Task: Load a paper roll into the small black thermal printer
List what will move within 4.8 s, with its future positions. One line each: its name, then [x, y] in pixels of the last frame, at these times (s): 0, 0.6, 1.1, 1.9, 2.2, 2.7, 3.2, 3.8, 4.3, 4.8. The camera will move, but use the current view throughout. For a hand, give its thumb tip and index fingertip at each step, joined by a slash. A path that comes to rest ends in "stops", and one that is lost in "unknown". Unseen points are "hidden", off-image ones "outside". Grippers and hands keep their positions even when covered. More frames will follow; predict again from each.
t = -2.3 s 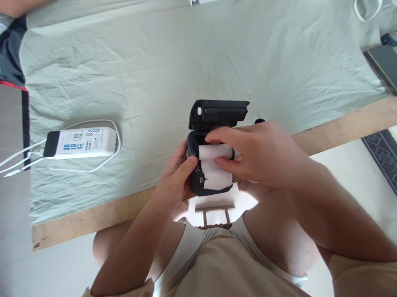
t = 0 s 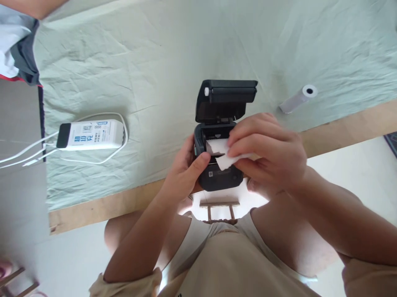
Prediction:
small black thermal printer: [218, 147] [218, 143] [218, 142] [219, 151] [220, 152] [218, 152] [219, 152] [222, 151] [224, 140] [224, 146]
thin paper roll with wide black core: [222, 149] [220, 152] [221, 152] [223, 164] [226, 173] [225, 170] [225, 170] [225, 170] [225, 170] [230, 153]
left hand: [211, 146]/[209, 132] [223, 155]/[208, 133] [218, 152]/[207, 134] [224, 162]/[210, 136] [227, 164]/[210, 134] [227, 150]/[213, 135] [199, 132]/[208, 138] [204, 133]/[206, 144] [206, 131]/[209, 140] [210, 136]/[211, 143]
right hand: [233, 147]/[229, 160] [233, 158]/[236, 153] [226, 170]/[231, 170] [266, 150]/[269, 113] [243, 150]/[242, 118] [231, 156]/[226, 120] [232, 151]/[225, 120] [233, 161]/[236, 125] [241, 132]/[240, 132] [237, 153]/[227, 135]

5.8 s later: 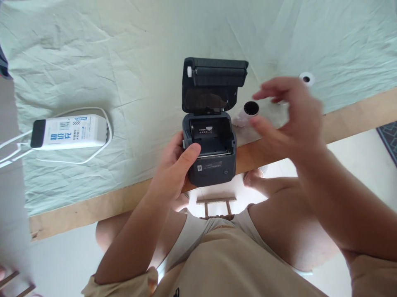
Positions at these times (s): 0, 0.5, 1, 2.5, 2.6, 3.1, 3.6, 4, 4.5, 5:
small black thermal printer: [210, 137] [210, 137] [211, 137] [210, 140] [210, 146] [210, 150] [209, 147] [205, 147] [204, 148] [208, 138]
white paper roll with narrow core: [305, 81] [292, 87] hidden [213, 151] [215, 161] [210, 168] stops
left hand: [203, 137]/[202, 134] [204, 138]/[201, 136] [203, 139]/[201, 133] [218, 159]/[194, 122] [217, 159]/[194, 123] [212, 152]/[204, 133] [210, 148]/[202, 132] [173, 126]/[193, 133] [181, 124]/[191, 136] [183, 123]/[191, 140]
right hand: [250, 117]/[261, 91] [282, 105]/[291, 69] unknown

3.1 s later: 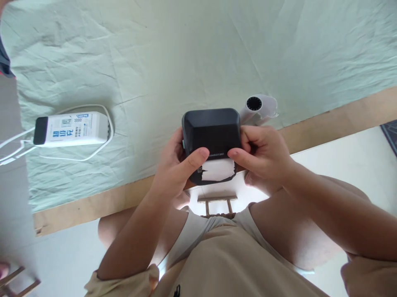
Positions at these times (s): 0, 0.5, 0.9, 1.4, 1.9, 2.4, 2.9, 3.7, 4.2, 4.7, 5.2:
small black thermal printer: [212, 146] [210, 144] [206, 143] [206, 144] [209, 135] [209, 136] [210, 136] [210, 136] [211, 136] [211, 135] [207, 138]
white paper roll with narrow core: [218, 170] [218, 170] [218, 170] [218, 170] [218, 170] [230, 131] [323, 70] [302, 78] stops
thin paper roll with wide black core: [251, 110] [251, 110] [251, 110] [251, 110] [251, 110] [251, 110] [251, 110] [252, 105] [264, 94] [212, 130] [207, 146]
left hand: [213, 148]/[206, 130] [211, 144]/[203, 128] [174, 122]/[194, 129] [182, 120]/[192, 133] [184, 119]/[192, 137] [186, 128]/[197, 142] [186, 126]/[201, 139] [187, 127]/[199, 137] [188, 125]/[199, 140] [200, 130]/[201, 135] [202, 134]/[200, 138]
right hand: [221, 151]/[256, 153] [222, 149]/[254, 148] [223, 144]/[248, 150] [220, 149]/[258, 150] [229, 119]/[250, 129] [232, 136]/[227, 120] [260, 110]/[262, 98] [249, 117]/[247, 87] [254, 106]/[256, 84] [221, 131]/[222, 137] [207, 174]/[213, 174]

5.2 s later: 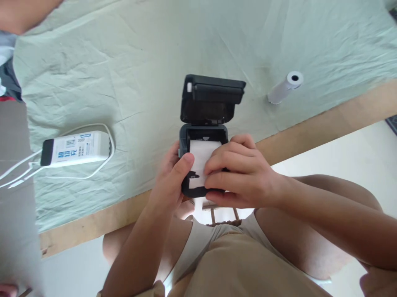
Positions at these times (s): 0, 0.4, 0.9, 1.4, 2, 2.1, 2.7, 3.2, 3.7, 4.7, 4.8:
small black thermal printer: [204, 148] [206, 145] [206, 156] [205, 155] [205, 156] [204, 156] [206, 154] [206, 145] stops
thin paper roll with wide black core: [203, 157] [207, 157] [211, 176] [210, 174] [210, 174] [210, 174] [210, 174] [206, 147] [221, 133] [246, 112] [246, 112]
left hand: [197, 146]/[198, 148] [213, 162]/[192, 137] [214, 168]/[194, 138] [206, 149]/[199, 140] [183, 134]/[196, 142] [184, 132]/[193, 143] [189, 136]/[190, 150] [182, 131]/[192, 146] [183, 134]/[194, 145] [180, 136]/[195, 146] [178, 136]/[195, 147]
right hand: [206, 185]/[212, 185] [243, 136]/[247, 120] [222, 147]/[217, 118] [216, 154]/[209, 123] [215, 156]/[209, 124] [215, 165]/[208, 125] [222, 150]/[217, 133] [221, 132]/[216, 135] unknown

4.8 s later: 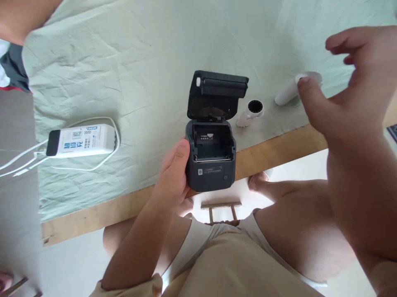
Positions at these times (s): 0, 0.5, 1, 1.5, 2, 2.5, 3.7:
small black thermal printer: [212, 144] [211, 145] [212, 144] [210, 145] [211, 144] [211, 153] [209, 155]
white paper roll with narrow core: [292, 89] [278, 95] [313, 84] [215, 145] [215, 156] [215, 171] [212, 175]
left hand: [184, 134]/[199, 146] [185, 134]/[196, 146] [197, 136]/[201, 145] [201, 141]/[201, 143] [219, 161]/[201, 139] [215, 165]/[201, 139] [193, 135]/[197, 143]
right hand: [293, 91]/[306, 54] [266, 107]/[277, 79] [266, 112]/[286, 72] [229, 142]/[224, 152] [235, 154]/[236, 153] [246, 150]/[259, 144] [222, 166]/[249, 148]

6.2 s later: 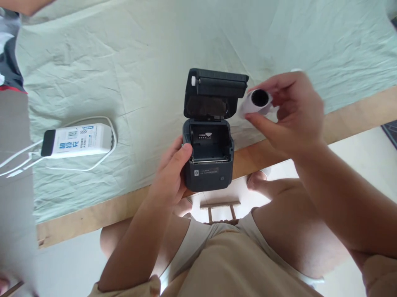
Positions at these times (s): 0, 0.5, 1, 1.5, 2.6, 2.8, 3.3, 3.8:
small black thermal printer: [208, 144] [209, 142] [209, 141] [209, 153] [203, 150] [203, 151] [206, 141] [208, 143]
thin paper roll with wide black core: [256, 102] [209, 143] [212, 156] [209, 169] [209, 169] [209, 169] [209, 169] [214, 151]
left hand: [194, 134]/[200, 139] [194, 136]/[198, 143] [214, 161]/[195, 130] [213, 154]/[199, 135] [178, 128]/[189, 140] [180, 126]/[190, 140] [191, 134]/[190, 142] [186, 135]/[201, 140]
right hand: [248, 114]/[259, 87] [222, 141]/[218, 149] [238, 133]/[241, 110] [218, 153]/[211, 122] [220, 147]/[222, 124] [219, 153]/[218, 133] [234, 119]/[237, 118] [223, 144]/[211, 127]

